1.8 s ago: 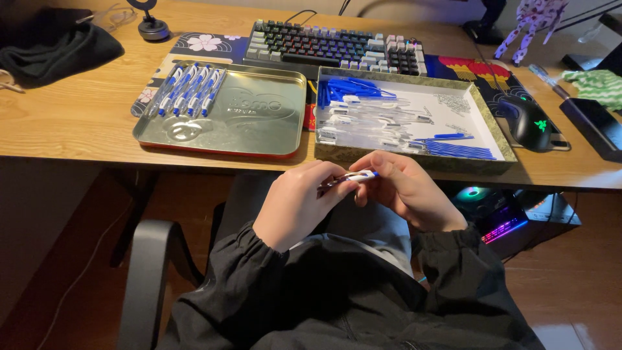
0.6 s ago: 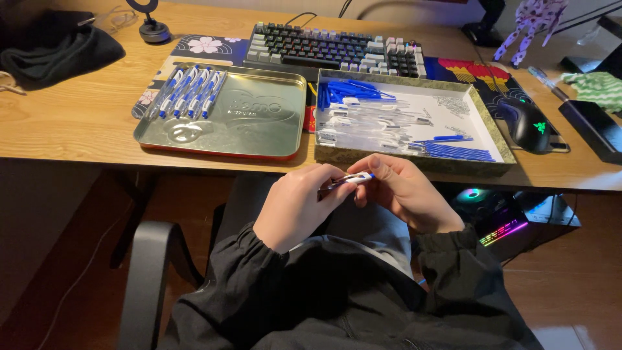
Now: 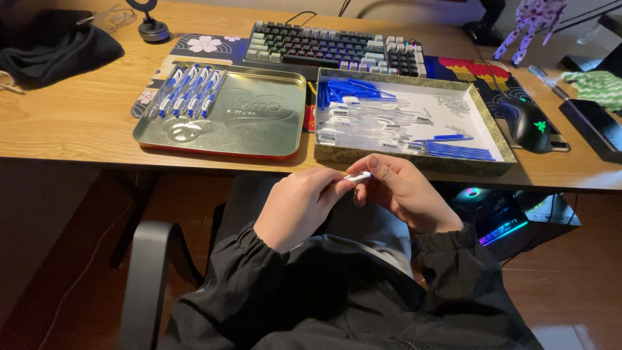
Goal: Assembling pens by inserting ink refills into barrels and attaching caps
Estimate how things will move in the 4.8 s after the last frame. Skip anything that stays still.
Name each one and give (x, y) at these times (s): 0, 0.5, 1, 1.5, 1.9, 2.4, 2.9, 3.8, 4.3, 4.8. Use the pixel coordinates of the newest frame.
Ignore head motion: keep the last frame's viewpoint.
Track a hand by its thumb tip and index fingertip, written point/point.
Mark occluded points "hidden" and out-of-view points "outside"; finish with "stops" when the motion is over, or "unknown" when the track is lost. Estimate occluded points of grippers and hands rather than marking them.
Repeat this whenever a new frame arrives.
blue and white retractable pen: (348, 179) (346, 181) (363, 174) (358, 180) (334, 151) (299, 138) (238, 94) (224, 95) (218, 96) (216, 91)
left hand: (349, 185)/(344, 185) (348, 185)/(340, 178) (356, 181)/(350, 176) (359, 186)/(350, 184) (331, 162)/(323, 161) (299, 144)/(296, 141) (232, 103)/(243, 95) (217, 81)/(221, 88) (219, 75)/(226, 78) (313, 96)/(316, 90)
right hand: (371, 160)/(351, 170) (371, 168)/(351, 174) (387, 138)/(369, 131) (356, 166)/(353, 125) (384, 143)/(371, 120) (373, 145)/(358, 135) (363, 156)/(351, 142) (367, 154)/(355, 144) (370, 152)/(357, 148) (377, 85)/(373, 84)

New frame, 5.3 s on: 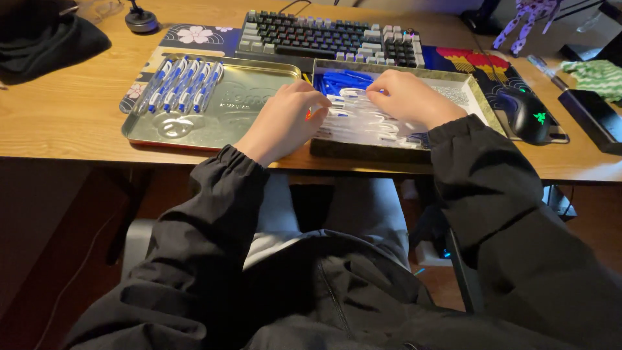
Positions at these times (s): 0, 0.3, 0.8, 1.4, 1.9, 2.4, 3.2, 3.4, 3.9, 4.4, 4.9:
clear pen barrel with white clip: (363, 96) (364, 98) (374, 91) (300, 83) (323, 140) (327, 153) (341, 163) (339, 164) (337, 165) (333, 167) (319, 145)
small metal spring: hidden hidden hidden hidden hidden hidden (365, 143) (360, 150) (356, 153) (349, 156) hidden
left hand: (323, 115)/(327, 111) (323, 116)/(328, 112) (326, 114)/(331, 111) (303, 75)/(321, 86) (330, 144)/(341, 157) (340, 152)/(346, 165) (349, 167)/(351, 157) (349, 170)/(350, 157) (346, 170)/(345, 156) (346, 169)/(345, 157) (328, 147)/(327, 141)
right hand: (370, 97)/(369, 97) (373, 102)/(368, 101) (379, 96)/(373, 99) (390, 68)/(388, 77) (423, 106)/(423, 113) (436, 106)/(426, 102) (374, 150)/(362, 131) (367, 158)/(355, 141) (358, 157)/(350, 142) (355, 155)/(345, 150) (388, 73)/(387, 82)

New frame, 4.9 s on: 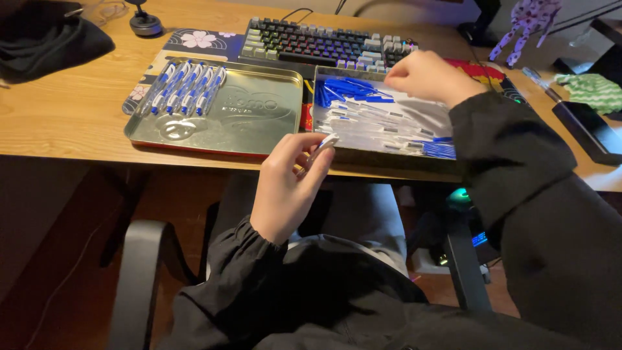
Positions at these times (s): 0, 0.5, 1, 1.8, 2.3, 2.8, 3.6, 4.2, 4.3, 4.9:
clear pen barrel with white clip: (321, 150) (319, 153) (317, 150) (322, 161) (321, 159) (319, 158) (322, 168) (322, 168) (324, 169) (330, 179)
thin blue ink refill: hidden (374, 95) (389, 49) (363, 117) (364, 122) hidden hidden hidden hidden hidden
blue pen plunger cap: hidden hidden (380, 100) (380, 100) (380, 100) (380, 100) (375, 103) (397, 81) (396, 79) (369, 156)
left hand: (329, 152)/(328, 146) (327, 157)/(328, 150) (323, 153)/(330, 137) (332, 164)/(339, 148) (330, 163)/(339, 149) (330, 158)/(332, 135) (336, 165)/(341, 148) (334, 166)/(344, 155) (337, 167)/(345, 157) (354, 172)/(354, 171)
right hand: (388, 80)/(387, 89) (397, 88)/(395, 103) (413, 73)/(411, 67) (393, 81)/(386, 81) (393, 89)/(386, 88) (392, 81)/(383, 88) (385, 104)/(382, 106) (397, 91)/(391, 83) (393, 84)/(390, 84) (369, 156)/(373, 149)

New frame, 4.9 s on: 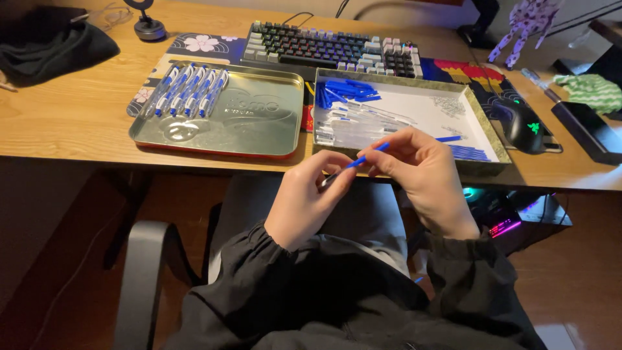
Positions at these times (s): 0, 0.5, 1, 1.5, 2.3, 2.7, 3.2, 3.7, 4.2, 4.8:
clear pen barrel with white clip: (330, 179) (329, 177) (327, 177) (334, 176) (344, 170) (347, 174) (360, 170) (353, 169) (349, 166) (341, 161)
blue pen plunger cap: (368, 156) (365, 158) (356, 164) (362, 162) (372, 159) (372, 166) (387, 164) hidden hidden (367, 149)
left hand: (354, 172)/(354, 171) (350, 169)/(350, 163) (348, 171)/(349, 163) (355, 178)/(350, 156) (338, 179)/(344, 166) (342, 182)/(347, 170) (342, 176)/(353, 168) (342, 177)/(351, 170) (340, 174)/(345, 169) (328, 174)/(335, 165)
right hand: (369, 156)/(373, 150) (359, 158)/(361, 149) (363, 158)/(364, 153) (350, 170)/(350, 165) (380, 150)/(350, 157) (377, 157)/(358, 164) (402, 135)/(378, 126) (385, 150)/(382, 108) (372, 153)/(373, 112) (393, 141)/(389, 109)

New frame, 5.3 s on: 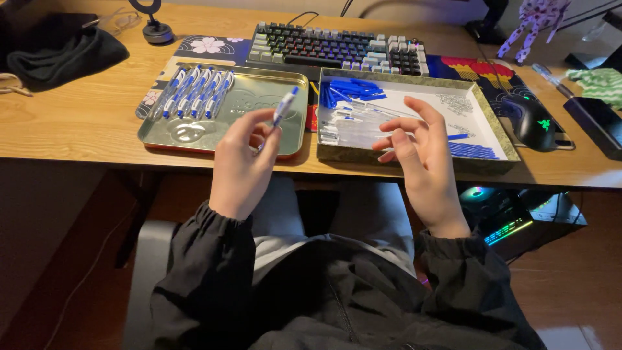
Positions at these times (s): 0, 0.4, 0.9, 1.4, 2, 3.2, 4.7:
clear pen barrel with white clip: (276, 119) (280, 131) (243, 108) (242, 104) (229, 84) (227, 96) (227, 96)
left hand: (277, 133)/(277, 115) (287, 122)/(284, 117) (240, 114)/(239, 107) (235, 112)/(236, 105) (227, 102)/(220, 106) (335, 144)/(335, 136) (321, 141)/(320, 143)
right hand: (400, 133)/(406, 102) (401, 132)/(410, 101) (401, 133)/(408, 101) (399, 135)/(410, 101) (395, 138)/(403, 106) (392, 107)/(389, 100) (396, 98)/(387, 90)

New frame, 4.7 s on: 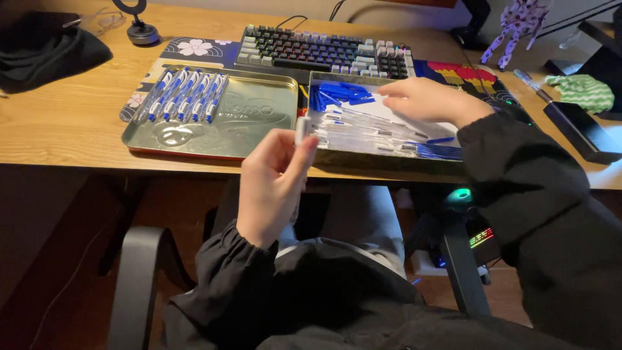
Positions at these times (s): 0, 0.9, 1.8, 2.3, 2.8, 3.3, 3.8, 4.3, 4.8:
clear pen barrel with white clip: (302, 138) (339, 174) (340, 178) (340, 179) (328, 168) (330, 173) (328, 170) (332, 170) (333, 177)
small metal spring: hidden hidden hidden hidden (367, 94) (349, 158) (342, 159) hidden hidden
left hand: (314, 144)/(312, 146) (348, 181)/(340, 184) (348, 185)/(339, 187) (350, 186)/(336, 195) (345, 175)/(338, 167) (342, 175)/(347, 160) (340, 174)/(340, 160) (346, 173)/(341, 169) (349, 178)/(343, 175)
right hand: (386, 101)/(376, 93) (371, 98)/(364, 100) (373, 99)/(369, 99) (371, 100)/(379, 109) (373, 98)/(368, 93) (353, 158)/(348, 151) (345, 162)/(340, 158) (413, 130)/(413, 134) (443, 155)/(447, 158)

